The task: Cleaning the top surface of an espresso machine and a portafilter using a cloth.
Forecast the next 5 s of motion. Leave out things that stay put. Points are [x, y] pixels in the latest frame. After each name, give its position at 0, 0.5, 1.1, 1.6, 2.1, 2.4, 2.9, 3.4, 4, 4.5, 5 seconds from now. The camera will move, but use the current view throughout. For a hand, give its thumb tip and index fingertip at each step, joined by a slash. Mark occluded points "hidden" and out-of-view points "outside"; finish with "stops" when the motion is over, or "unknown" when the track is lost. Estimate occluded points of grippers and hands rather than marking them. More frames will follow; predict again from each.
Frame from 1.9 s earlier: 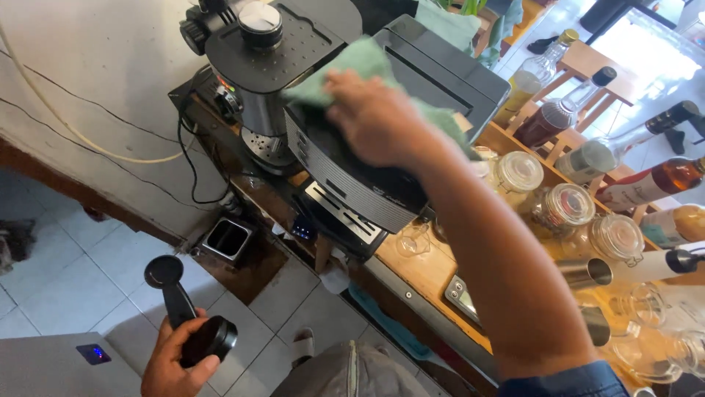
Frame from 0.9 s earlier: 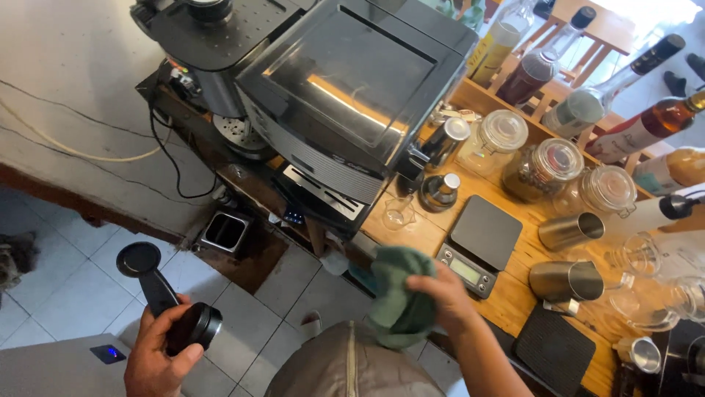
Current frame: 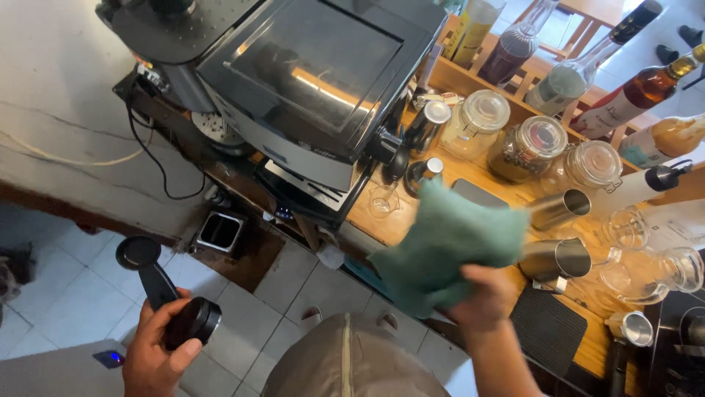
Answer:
green cleaning cloth: [449, 243] [415, 246] [460, 100] [409, 132] [418, 250] [345, 281] [363, 236] [331, 268] [274, 201] [287, 206] [353, 270]
black plastic coffee scoop with tamper end: [154, 278] [149, 278] [150, 282] [151, 289] [147, 277] [165, 263] [153, 274] [170, 280] [114, 321] [107, 308] [132, 278]
round black and steel coffee distributor: [194, 322] [189, 323] [191, 328] [193, 332] [188, 321] [201, 308] [191, 318] [208, 321] [160, 353] [151, 341] [171, 315]
left hand: [197, 340]/[194, 303] [187, 342]/[188, 305] [189, 346]/[187, 309] [193, 346]/[190, 314] [191, 334]/[188, 301] [200, 325]/[200, 292] [192, 333]/[190, 300] [209, 336]/[209, 305] [159, 367]/[159, 340] [150, 356]/[151, 326] [169, 328]/[170, 301]
right hand: [459, 271]/[454, 236] [441, 255]/[417, 228] [473, 111]/[458, 86] [429, 117]/[414, 106] [418, 302]/[430, 265] [368, 283]/[351, 277] [370, 225]/[368, 218] [344, 259]/[350, 273] [296, 201]/[295, 184] [303, 209]/[300, 198] [374, 297]/[364, 278]

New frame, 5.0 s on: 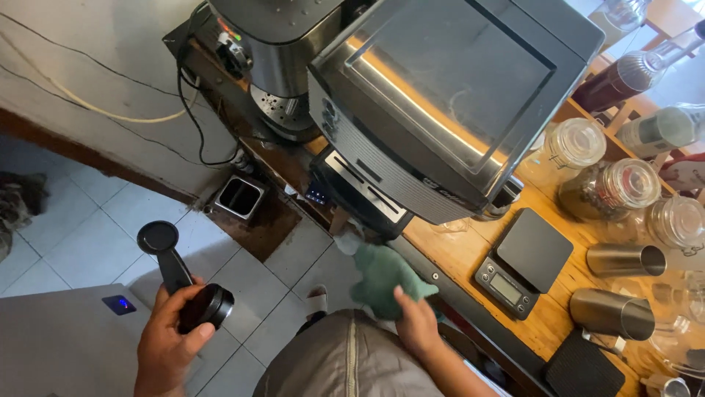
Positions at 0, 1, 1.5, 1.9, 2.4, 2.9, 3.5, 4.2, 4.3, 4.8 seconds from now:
green cleaning cloth: [386, 278] [365, 288] [325, 214] [294, 187] [385, 274] [400, 248] [426, 293] [515, 163] [497, 183] [538, 133]
black plastic coffee scoop with tamper end: [171, 265] [176, 266] [156, 276] [146, 283] [168, 271] [210, 262] [201, 277] [198, 280] [193, 282] [202, 279]
round black and steel coffee distributor: [207, 309] [215, 309] [196, 318] [186, 325] [204, 314] [240, 310] [237, 321] [234, 323] [231, 323] [236, 322]
left hand: [206, 326]/[205, 291] [216, 326]/[216, 295] [196, 333]/[197, 300] [186, 342]/[186, 309] [205, 332]/[205, 297] [242, 332]/[241, 294] [239, 342]/[236, 301] [237, 338]/[236, 303] [234, 339]/[233, 306] [239, 332]/[238, 300]
right hand: [402, 309]/[398, 291] [380, 287]/[369, 284] [339, 218]/[336, 218] [309, 197]/[315, 188] [408, 274]/[400, 266] [410, 258]/[413, 239] [449, 309]/[461, 300] [480, 222]/[484, 200] [475, 240]/[476, 221] [510, 188]/[517, 163]

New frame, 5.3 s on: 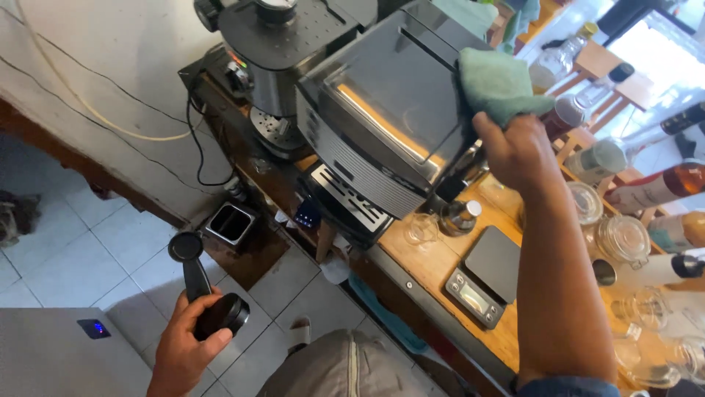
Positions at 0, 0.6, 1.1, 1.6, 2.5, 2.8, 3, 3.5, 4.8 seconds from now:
green cleaning cloth: [498, 86] [471, 42] [382, 52] [378, 165] [354, 247] [322, 269] [314, 273] [318, 267] [376, 314]
black plastic coffee scoop with tamper end: [194, 272] [188, 280] [180, 273] [199, 261] [194, 269] [223, 253] [224, 244] [248, 246] [282, 254]
round black and steel coffee distributor: [222, 316] [219, 318] [210, 313] [226, 304] [213, 333] [211, 347] [219, 333] [250, 326] [306, 311]
left hand: [228, 328]/[225, 300] [224, 325]/[222, 303] [213, 319]/[214, 300] [231, 311]/[228, 289] [191, 352]/[232, 305] [172, 368]/[250, 319] [186, 359]/[257, 306] [220, 348]/[281, 308] [313, 334]/[314, 295]
right hand: [478, 124]/[501, 137] [440, 67]/[468, 78] [344, 84]/[357, 110] [454, 160]/[394, 130] [373, 274]/[350, 234] [339, 280]/[320, 260] [334, 280]/[317, 254] [333, 282]/[318, 254] [386, 298]/[382, 280]

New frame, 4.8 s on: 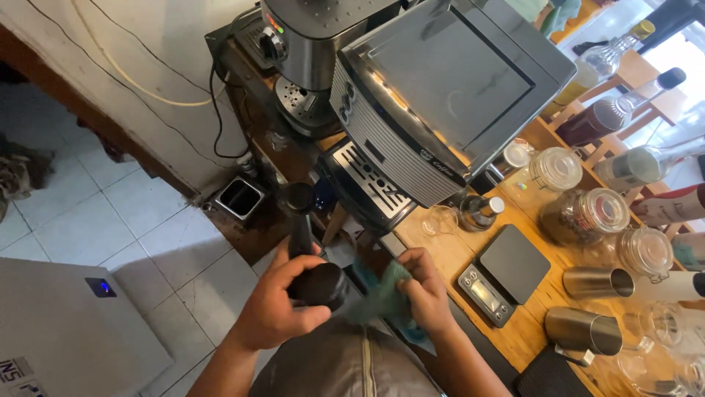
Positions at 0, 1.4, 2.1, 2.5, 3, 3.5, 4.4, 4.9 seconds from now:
green cleaning cloth: [388, 298] [364, 237] [368, 239] [368, 231] [389, 247] [379, 237] [383, 276] [385, 242]
black plastic coffee scoop with tamper end: [301, 227] [348, 199] [352, 200] [358, 202] [354, 215] [351, 219] [344, 225] [358, 230]
round black and steel coffee distributor: [319, 287] hidden hidden [355, 263] [354, 251] [354, 245] [352, 248] [362, 266]
left hand: [326, 310]/[329, 272] [357, 280]/[367, 259] [367, 279]/[368, 255] [335, 258]/[368, 262] [333, 246]/[369, 251] [337, 244]/[371, 239] [330, 246]/[363, 242] [353, 257]/[379, 251]
right hand: [400, 283]/[397, 265] [390, 292]/[364, 275] [390, 286]/[372, 269] [395, 268]/[383, 251] [414, 255]/[406, 240] [372, 277]/[364, 257] [399, 280]/[388, 264] [383, 272]/[380, 251]

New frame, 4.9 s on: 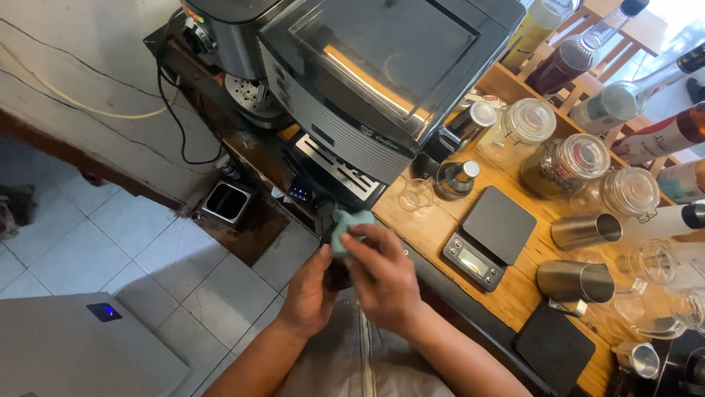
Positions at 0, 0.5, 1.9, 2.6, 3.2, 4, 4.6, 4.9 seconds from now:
green cleaning cloth: [348, 229] [346, 222] [357, 226] [410, 290] [469, 311] [542, 330] [560, 291] [525, 298]
black plastic coffee scoop with tamper end: [326, 221] [324, 220] [336, 217] [362, 224] [454, 250] [464, 257] [495, 243] [478, 213]
round black and steel coffee distributor: [336, 256] [337, 253] [346, 249] [358, 259] [448, 291] [521, 306] [530, 267] [504, 241]
left hand: [325, 249]/[352, 237] [321, 253]/[351, 241] [321, 248]/[352, 234] [337, 248]/[374, 261] [441, 274]/[457, 281] [471, 285]/[480, 270] [517, 253]/[527, 251] [494, 218]/[520, 230]
right hand: [351, 260]/[343, 240] [361, 251]/[355, 230] [373, 267]/[363, 253] [446, 275]/[439, 273] [427, 304]/[466, 265] [499, 318]/[535, 282] [517, 282]/[554, 242] [531, 280]/[535, 251]

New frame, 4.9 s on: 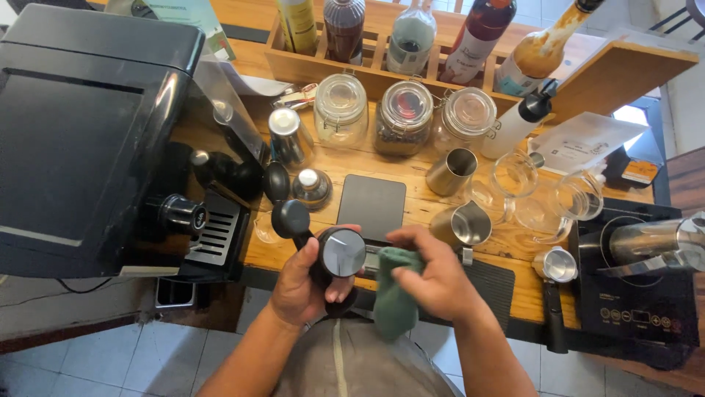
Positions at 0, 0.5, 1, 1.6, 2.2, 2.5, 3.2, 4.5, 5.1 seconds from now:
green cleaning cloth: [395, 291] [344, 221] [367, 255] [366, 250] [395, 279] [384, 283] [363, 297] [376, 309] [384, 290]
black plastic coffee scoop with tamper end: [302, 240] [310, 239] [305, 223] [308, 222] [316, 235] [314, 243] [306, 238] [324, 252] [298, 242]
round black and steel coffee distributor: [342, 253] [345, 254] [341, 231] [341, 231] [348, 234] [343, 234] [340, 235] [350, 239] [339, 241]
left hand: [315, 240]/[358, 230] [321, 237]/[350, 240] [323, 227]/[339, 226] [340, 234]/[337, 213] [354, 252]/[340, 209] [353, 254]/[337, 212] [342, 246]/[332, 216] [357, 269]/[337, 227] [325, 249]/[329, 225]
right hand: [395, 269]/[389, 237] [361, 240]/[346, 235] [375, 233]/[365, 223] [369, 218]/[358, 203] [369, 233]/[366, 227] [360, 239]/[360, 234] [352, 254]/[354, 260] [364, 257]/[365, 255] [385, 264]/[391, 261]

